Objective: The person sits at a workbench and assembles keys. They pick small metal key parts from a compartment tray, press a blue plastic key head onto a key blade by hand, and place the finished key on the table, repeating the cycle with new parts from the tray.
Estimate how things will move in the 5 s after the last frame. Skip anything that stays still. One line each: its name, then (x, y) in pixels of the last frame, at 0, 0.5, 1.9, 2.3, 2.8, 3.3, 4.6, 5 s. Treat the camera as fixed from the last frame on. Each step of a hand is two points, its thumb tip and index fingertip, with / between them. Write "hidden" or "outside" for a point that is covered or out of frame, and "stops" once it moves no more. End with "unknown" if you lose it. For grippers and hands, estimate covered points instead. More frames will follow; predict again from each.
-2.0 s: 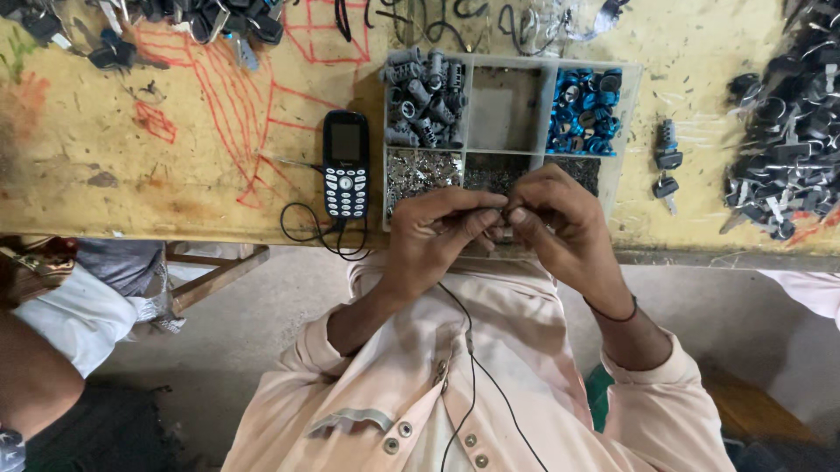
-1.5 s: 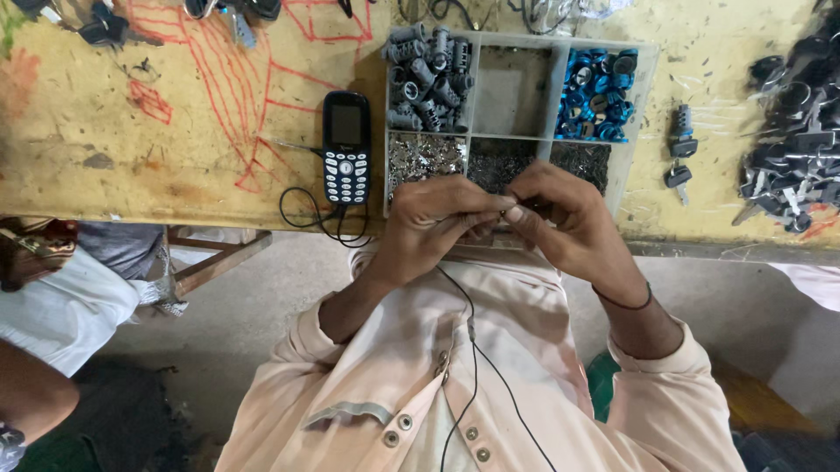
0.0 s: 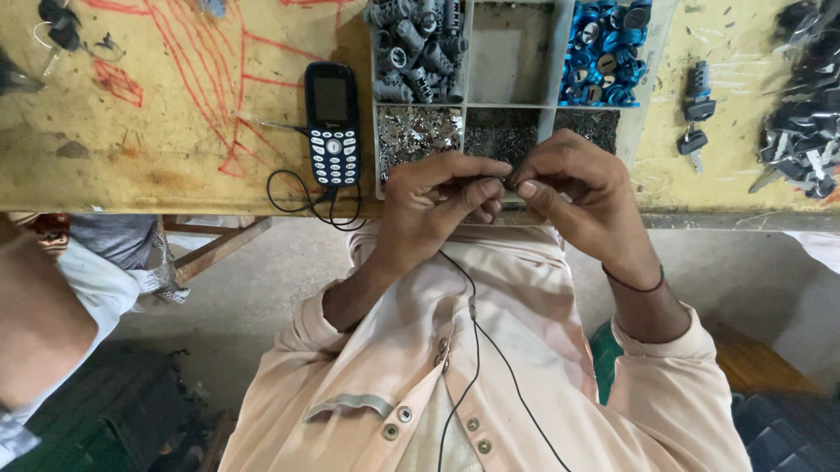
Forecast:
left hand: (492, 187)/(501, 169) (498, 200)/(508, 186) (471, 157)/(475, 142) (477, 170)/(477, 158) (502, 194)/(517, 173) (495, 201)/(502, 184) (509, 212)/(508, 201) (501, 204)/(510, 195)
right hand: (524, 187)/(524, 180) (516, 203)/(514, 194) (569, 168)/(579, 166) (537, 182)/(542, 175) (531, 198)/(532, 189) (519, 206)/(525, 191) (589, 168)/(601, 166) (519, 213)/(529, 204)

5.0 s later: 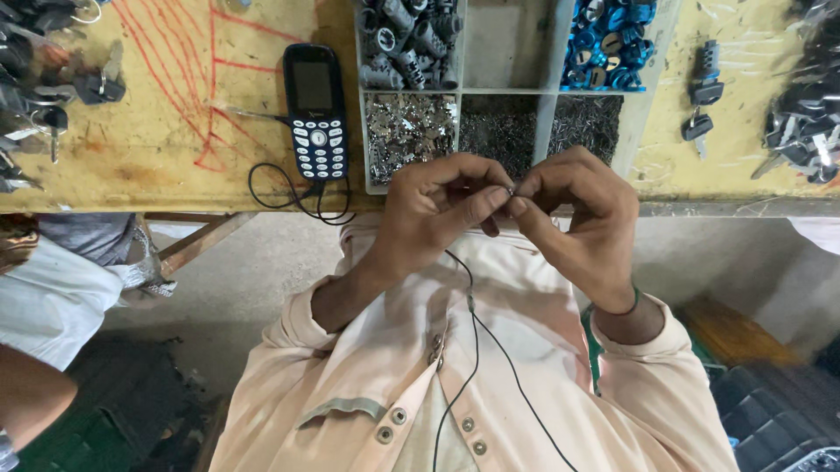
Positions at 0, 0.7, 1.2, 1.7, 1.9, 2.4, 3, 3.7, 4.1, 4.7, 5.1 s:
black-headed key pair with lock cylinder: (702, 97) (702, 97) (702, 97) (702, 97) (702, 97) (702, 97) (702, 97) (702, 97) (702, 97) (559, 133) (548, 164)
grey lock cylinder: hidden hidden (504, 172) (509, 184) (507, 182) (494, 188) (512, 198) (517, 200) (512, 203) (513, 160) (519, 175)
blue lock cap: hidden hidden hidden hidden hidden hidden hidden hidden (521, 202) (523, 156) (531, 172)
left hand: (496, 193)/(506, 184) (482, 209)/(489, 202) (479, 188)/(481, 184) (493, 194)/(484, 191) (492, 194)/(483, 192) (494, 192)/(479, 188) (506, 210)/(511, 196) (509, 221)/(519, 187) (500, 209)/(520, 179) (495, 176)/(508, 136) (525, 189)/(527, 156)
right hand: (515, 201)/(525, 192) (506, 172)/(512, 146) (512, 177)/(500, 146) (512, 177)/(514, 156) (520, 174)/(512, 156) (534, 191)/(511, 175) (619, 6)/outside (523, 204)/(533, 174) (681, 160)/(716, 127) (537, 147)/(586, 131) (521, 206)/(558, 136)

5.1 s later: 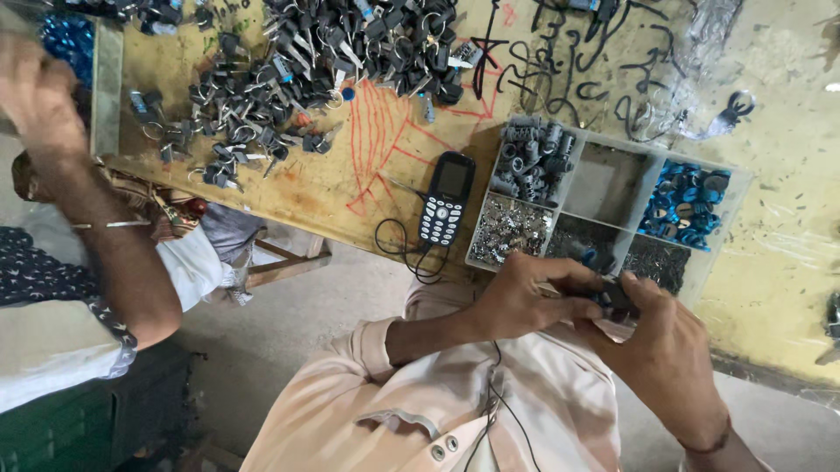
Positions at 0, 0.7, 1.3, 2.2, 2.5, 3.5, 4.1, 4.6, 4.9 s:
left hand: (594, 311)/(601, 285) (514, 258)/(510, 249) (517, 260)/(510, 253) (505, 254)/(507, 240) (506, 256)/(507, 242) (563, 297)/(570, 288) (554, 292)/(553, 287) (573, 292)/(576, 285) (564, 287)/(569, 284)
right hand: (585, 329)/(630, 278) (569, 277)/(584, 271) (574, 277)/(582, 268) (606, 277)/(610, 282) (590, 277)/(596, 282) (578, 294)/(599, 286) (652, 290)/(662, 287) (620, 299)/(633, 296) (585, 301)/(596, 296)

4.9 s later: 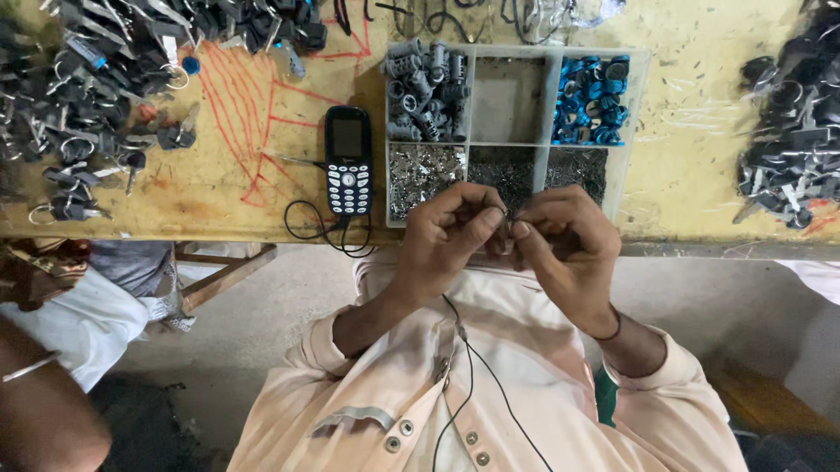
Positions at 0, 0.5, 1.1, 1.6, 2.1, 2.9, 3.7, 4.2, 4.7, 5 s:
grey lock cylinder: hidden hidden hidden (462, 121) (511, 217) (489, 211) (509, 221) (501, 242) (496, 230) (506, 232)
blue lock cap: hidden hidden hidden hidden hidden hidden (567, 175) (507, 243) (505, 230) (513, 233)
left hand: (492, 218)/(498, 213) (495, 225)/(500, 216) (480, 230)/(486, 226) (486, 229)/(492, 225) (496, 226)/(491, 226) (490, 231)/(481, 216) (497, 243)/(507, 231) (498, 257)/(511, 228) (495, 236)/(498, 213) (500, 242)/(505, 220)
right hand: (516, 225)/(525, 218) (515, 228)/(523, 218) (479, 144)/(485, 129) (451, 130)/(465, 107) (509, 224)/(514, 196) (519, 229)/(501, 205) (585, 169)/(575, 157) (514, 247)/(517, 218) (718, 132)/(736, 118) (709, 113)/(742, 107)

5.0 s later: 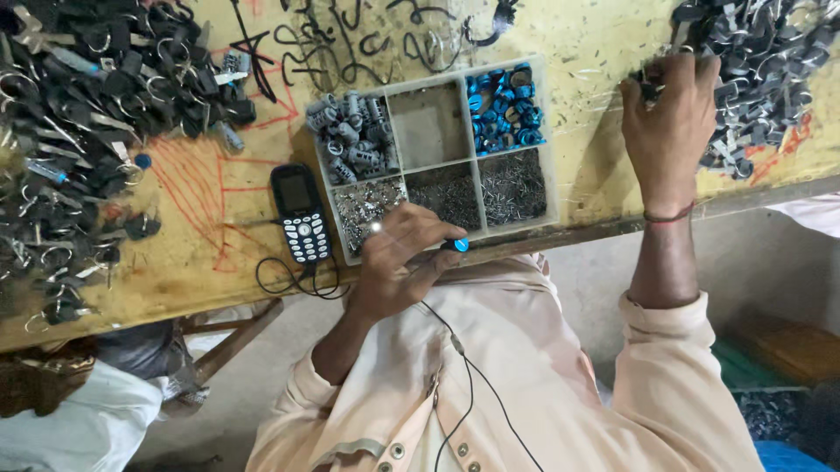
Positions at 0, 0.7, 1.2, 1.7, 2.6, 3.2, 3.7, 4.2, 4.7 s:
grey lock cylinder: (454, 245) (451, 246) (446, 234) (455, 237) (578, 105) stops
blue lock cap: (461, 244) (457, 246) (453, 232) (463, 237) (579, 118) stops
black-headed key pair on ring: (652, 87) (609, 109) (640, 133) (619, 136) (585, 143) stops
left hand: (459, 254)/(457, 232) (459, 257)/(454, 233) (451, 243)/(453, 218) (452, 256)/(452, 233) (391, 217)/(387, 213) (382, 236)/(377, 229) (446, 238)/(448, 220) (445, 238)/(444, 226) (450, 239)/(452, 232)
right hand: (632, 89)/(657, 77) (647, 107)/(658, 103) (654, 124)/(648, 134) (503, 241)/(450, 201) (449, 206)/(444, 189) (451, 219)/(446, 205) (463, 225)/(454, 230) (459, 225)/(460, 200) (528, 202)/(534, 194)

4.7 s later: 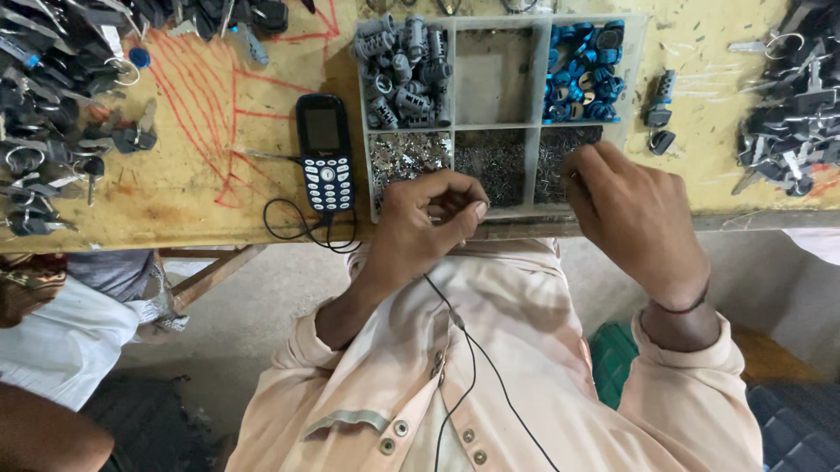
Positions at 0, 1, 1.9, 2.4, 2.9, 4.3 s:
grey lock cylinder: hidden hidden hidden (473, 181) (487, 203) (485, 206)
left hand: (481, 209)/(483, 201) (480, 216)/(486, 203) (463, 229)/(470, 221) (454, 213)/(461, 211) (468, 215)/(459, 215) (480, 217)/(478, 198)
right hand: (568, 181)/(578, 175) (503, 223)/(507, 215) (484, 205)/(486, 175) (500, 189)/(481, 164) (516, 202)/(484, 189) (486, 223)/(487, 194)

